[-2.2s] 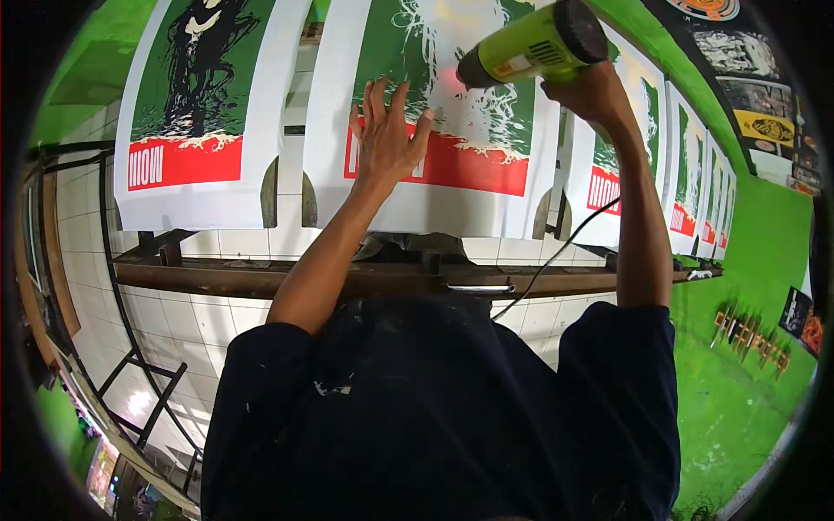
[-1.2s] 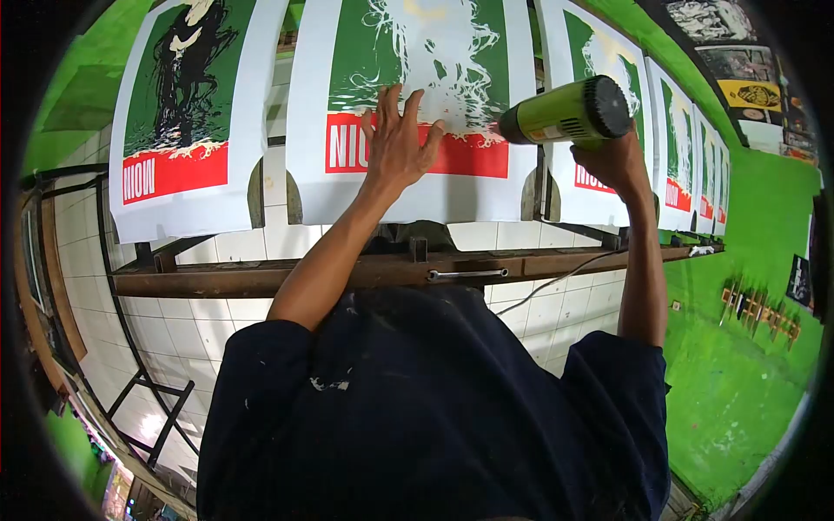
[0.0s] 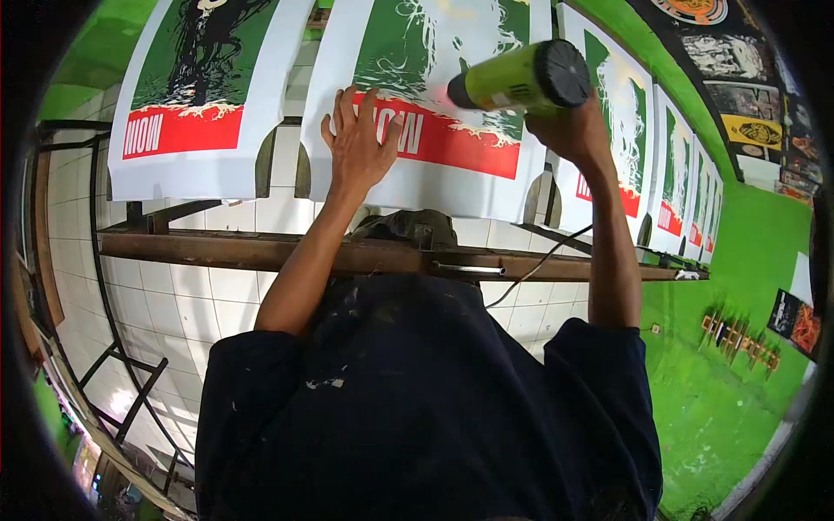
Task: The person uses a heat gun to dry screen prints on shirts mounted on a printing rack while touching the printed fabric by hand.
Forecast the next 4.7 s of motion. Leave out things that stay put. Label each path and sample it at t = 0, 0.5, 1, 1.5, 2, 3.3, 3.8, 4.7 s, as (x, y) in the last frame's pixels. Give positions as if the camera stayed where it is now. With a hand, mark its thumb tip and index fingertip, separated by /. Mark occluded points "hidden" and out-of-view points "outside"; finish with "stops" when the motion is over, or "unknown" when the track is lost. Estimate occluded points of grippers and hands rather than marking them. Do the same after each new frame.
green and black heat gun: (519, 78) (467, 41) (446, 12) (421, 5) outside outside outside outside
left hand: (397, 120)/(376, 90) (380, 110)/(352, 83) (371, 101)/(343, 74) (337, 80)/(334, 59) (338, 75)/(330, 60) (372, 58)/(351, 33) (388, 55)/(373, 29) (372, 40)/(354, 20)
right hand: (537, 113)/(537, 87) (493, 61)/(487, 37) (476, 41)/(469, 14) (454, 36)/(446, 10) (456, 28)/(448, 5) (458, 8)/outside outside outside

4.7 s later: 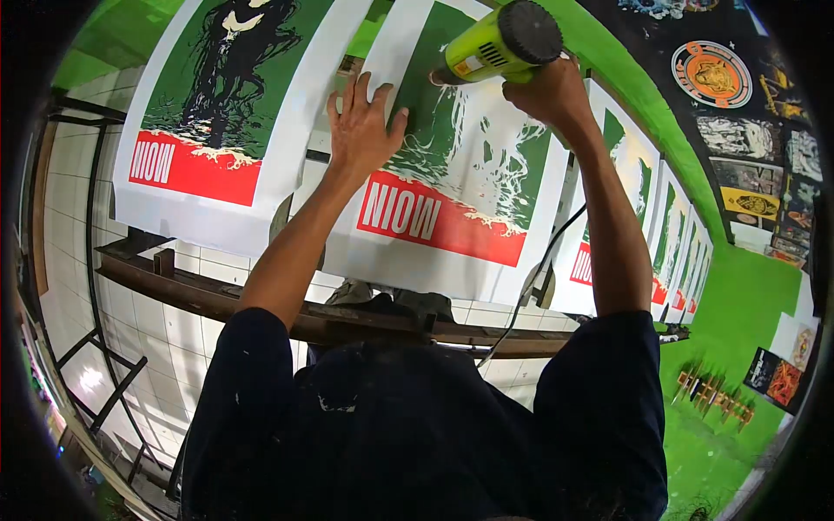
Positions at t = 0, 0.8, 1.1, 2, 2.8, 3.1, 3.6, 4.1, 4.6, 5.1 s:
green and black heat gun: (495, 46) (493, 22) (495, 8) (497, 3) outside outside outside outside (522, 5) (583, 46)
left hand: (403, 115)/(388, 88) (391, 81)/(378, 56) (400, 73)/(389, 47) (414, 54)/(401, 31) unknown
right hand: (512, 82)/(514, 55) (516, 61)/(511, 35) (513, 44)/(509, 20) (515, 38)/(514, 20) (504, 16)/(504, 1) (504, 7)/outside outside (536, 17)/(544, 6) (539, 36)/(539, 21) (592, 77)/(600, 61)

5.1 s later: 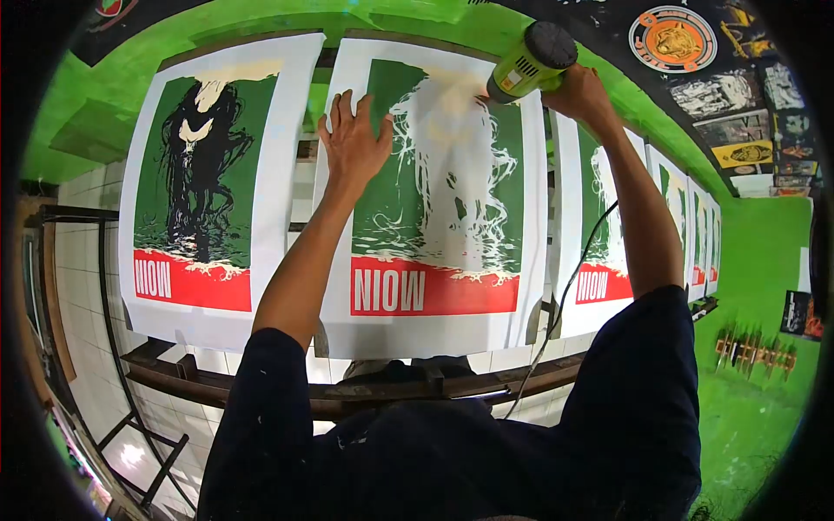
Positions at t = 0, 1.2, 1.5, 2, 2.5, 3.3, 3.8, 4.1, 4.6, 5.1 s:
green and black heat gun: (530, 64) (554, 84) (561, 81) (568, 78) (555, 71) (561, 102) (563, 117) (572, 134) (569, 148) (565, 163)
left hand: (387, 118)/(368, 95) (460, 129)/(447, 103) (465, 129)/(453, 104) (457, 134)/(444, 108) unknown
right hand: (548, 96)/(553, 75) (568, 118)/(573, 98) (569, 112)/(577, 99) (578, 112)/(584, 96) (564, 105)/(569, 92) (578, 135)/(580, 110) (572, 154)/(576, 132) (586, 172)/(589, 148) unknown

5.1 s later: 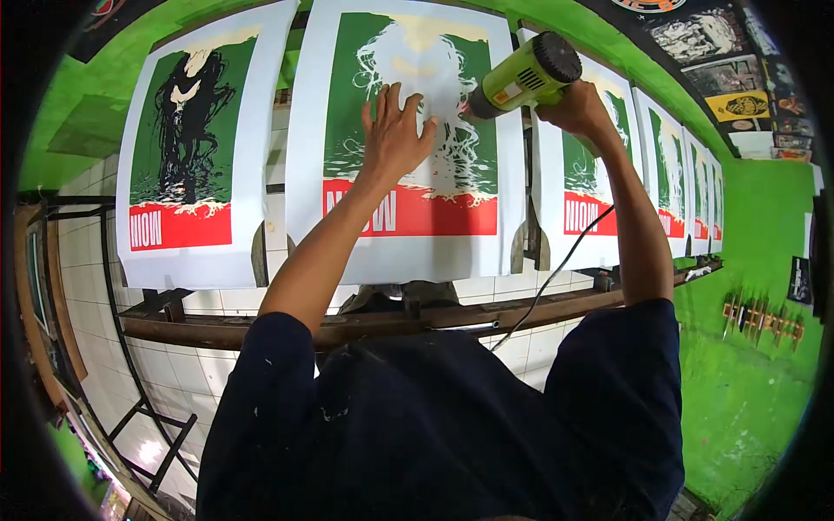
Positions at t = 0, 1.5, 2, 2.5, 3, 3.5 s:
green and black heat gun: (525, 76) (495, 92) (484, 112) (510, 135) (536, 168) (542, 132)
left hand: (432, 121)/(418, 96) (414, 152)/(397, 124) unknown
right hand: (545, 107)/(546, 85) (513, 132)/(512, 104) (510, 147)/(505, 117) (534, 171)/(532, 142) (552, 203)/(553, 173) (552, 171)/(558, 147)

